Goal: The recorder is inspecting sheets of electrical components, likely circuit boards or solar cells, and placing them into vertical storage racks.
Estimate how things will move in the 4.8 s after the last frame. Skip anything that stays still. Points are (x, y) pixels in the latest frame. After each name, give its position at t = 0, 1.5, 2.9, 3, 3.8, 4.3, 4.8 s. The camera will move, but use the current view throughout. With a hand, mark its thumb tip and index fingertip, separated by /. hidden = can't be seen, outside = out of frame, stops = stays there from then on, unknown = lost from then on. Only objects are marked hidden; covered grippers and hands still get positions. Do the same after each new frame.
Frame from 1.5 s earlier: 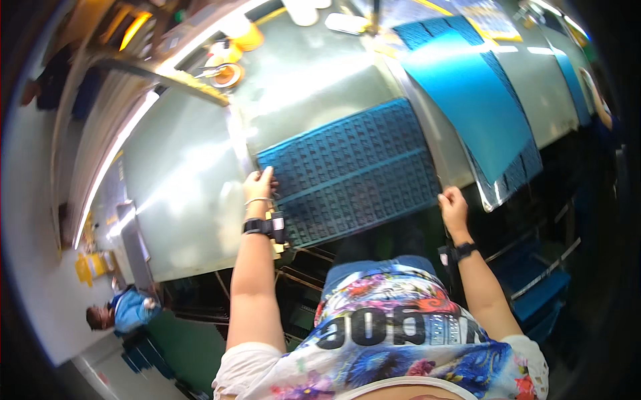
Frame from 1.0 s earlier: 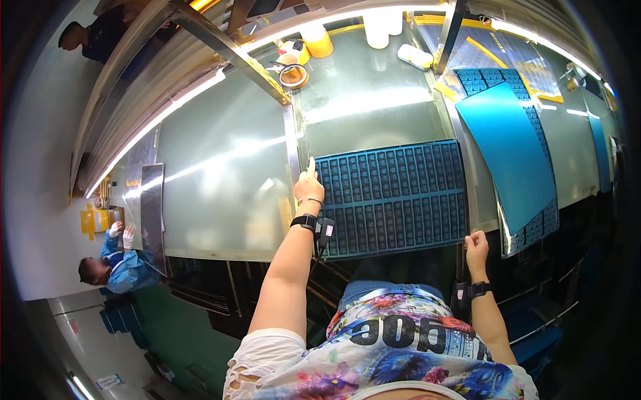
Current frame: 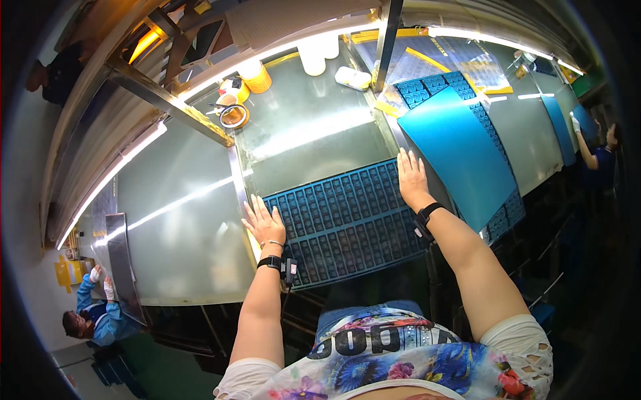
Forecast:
blue circuit board panel: (343, 224) (329, 235) (344, 220) stops
blue circuit board panel: (461, 152) (461, 152) (464, 185) (465, 186) (481, 186) (474, 181) (468, 174)
transparent film with two-row circuit pattern: (343, 224) (324, 228) hidden hidden hidden hidden hidden
transparent film with two-row circuit pattern: hidden hidden hidden hidden (473, 182) (544, 182) (458, 189)
left hand: (275, 210)/(258, 198) (197, 261)/(203, 254) (450, 231)/(440, 242) (450, 230)/(440, 241) (447, 195)/(468, 200) (448, 200)/(447, 205) (356, 171)/(390, 167)
right hand: (405, 173)/(401, 154) (437, 187)/(433, 188) (503, 215)/(500, 216) (506, 215)/(500, 216) (459, 263)/(469, 239) (563, 198)/(560, 196) (520, 244)/(520, 232)

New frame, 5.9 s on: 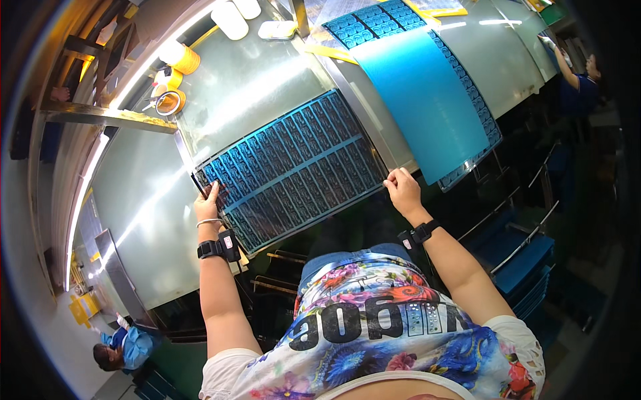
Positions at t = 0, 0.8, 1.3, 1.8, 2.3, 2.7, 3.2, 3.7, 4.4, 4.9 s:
transparent film with two-row circuit pattern: (290, 170) (291, 173) (294, 174) (293, 173) (300, 172) (301, 169) (298, 172) (298, 172) (301, 168) (294, 153)
left hand: (215, 183)/(217, 183) (218, 181)/(220, 183) (221, 184)/(222, 186) (221, 183)/(223, 184) (223, 176)/(208, 164) (229, 169)/(219, 158) (233, 172)/(215, 164) (233, 171)/(209, 169) (257, 250)/(269, 250) (249, 240)/(256, 239)
right hand: (387, 182)/(392, 181) (388, 180)/(394, 179) (390, 181)/(395, 181) (389, 183)/(394, 181) (395, 184)/(399, 183) (394, 181)/(392, 163) (348, 107)/(340, 90) (400, 195)/(393, 175) (396, 174)/(396, 180) (379, 175)/(375, 169)

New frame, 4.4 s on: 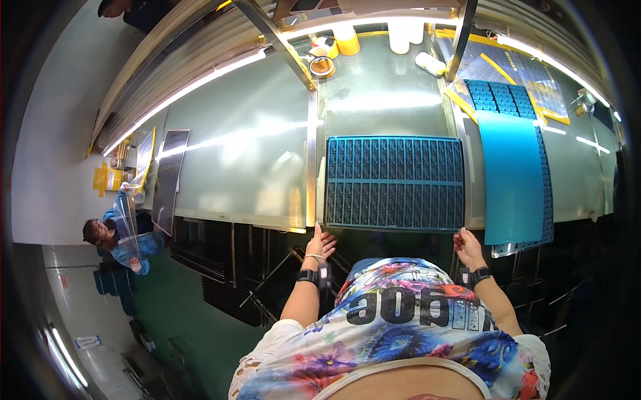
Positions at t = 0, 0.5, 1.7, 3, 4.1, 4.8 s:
blue circuit board panel: (395, 183) (407, 168) hidden hidden hidden hidden
blue circuit board panel: (513, 176) (513, 176) (509, 174) (562, 316) (496, 245) (497, 239)
transparent film with two-row circuit pattern: (395, 183) (402, 166) hidden hidden hidden hidden
left hand: (320, 226)/(329, 233) (319, 214)/(325, 217) (431, 200)/(431, 202) (422, 182)/(415, 143) (400, 194)/(397, 147) unknown
right hand: (463, 228)/(461, 233) (465, 212)/(461, 208) (527, 216)/(536, 216) (535, 314)/(529, 314) (478, 247)/(474, 251) (479, 244)/(476, 246)

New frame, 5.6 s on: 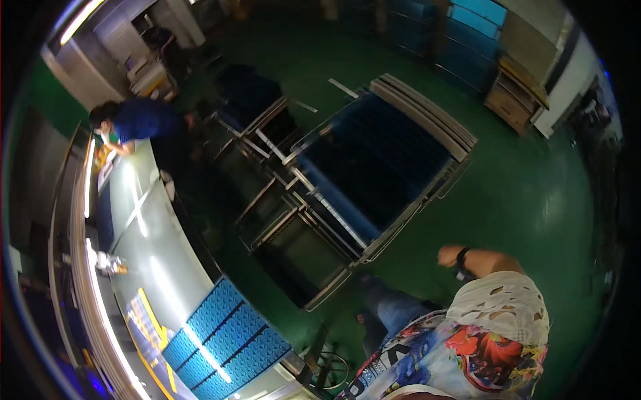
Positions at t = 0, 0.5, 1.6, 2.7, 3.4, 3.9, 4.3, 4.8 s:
long blue panel with grey back: (421, 122) (415, 121) (421, 86) (104, 311) outside outside hidden outside
left hand: (296, 372)/(264, 382) (321, 328)/(284, 344) (349, 346)/(321, 360) outside outside unknown
right hand: (443, 263)/(446, 262) (437, 132)/(435, 131) (454, 105)/(459, 110) (504, 20)/(430, 46) outside unknown

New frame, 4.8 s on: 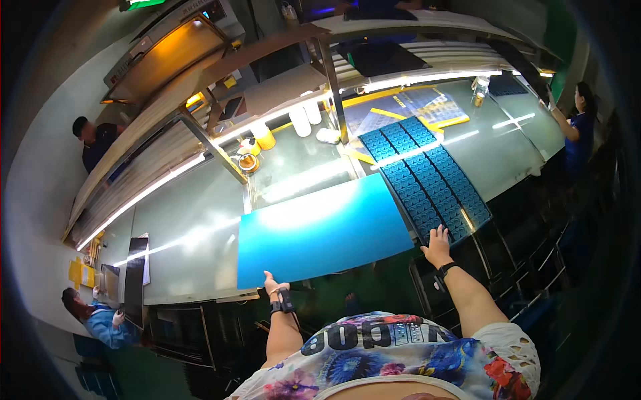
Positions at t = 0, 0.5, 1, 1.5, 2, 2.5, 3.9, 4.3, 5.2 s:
transparent film with three-row circuit pattern: (426, 178) (431, 159) (462, 140) (428, 203) (372, 216) (325, 255) (323, 241) stops
left hand: (262, 269)/(274, 266) (280, 272)/(277, 281) unknown
right hand: (422, 248)/(433, 231) (482, 179)/(482, 181) (495, 156)/(490, 151) (492, 223)/(488, 224) (467, 239)/(458, 238) (411, 274)/(412, 276) (417, 254)/(419, 256) (426, 256)/(428, 257) (424, 256)/(426, 260)

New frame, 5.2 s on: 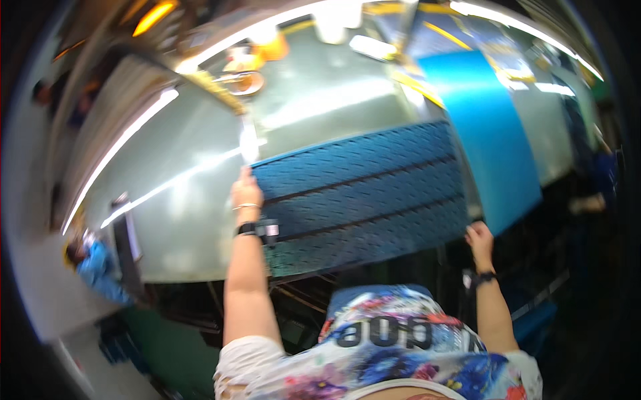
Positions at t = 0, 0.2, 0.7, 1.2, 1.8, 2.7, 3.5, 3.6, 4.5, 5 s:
left hand: (252, 179)/(248, 165) (242, 176)/(238, 162) (241, 175)/(237, 161) (254, 176)/(249, 163) (256, 178)/(244, 164) (257, 177)/(244, 164) (256, 175)/(243, 165) (257, 172)/(242, 163) (271, 254)/(281, 259) (299, 242)/(271, 236)
right hand: (470, 227)/(471, 233) (466, 226)/(468, 229) (466, 228)/(468, 232) (470, 229)/(470, 230) (475, 227)/(476, 228) (457, 164)/(454, 144) (466, 211)/(468, 192) (467, 239)/(471, 221) (465, 223)/(466, 230) (467, 225)/(462, 218)

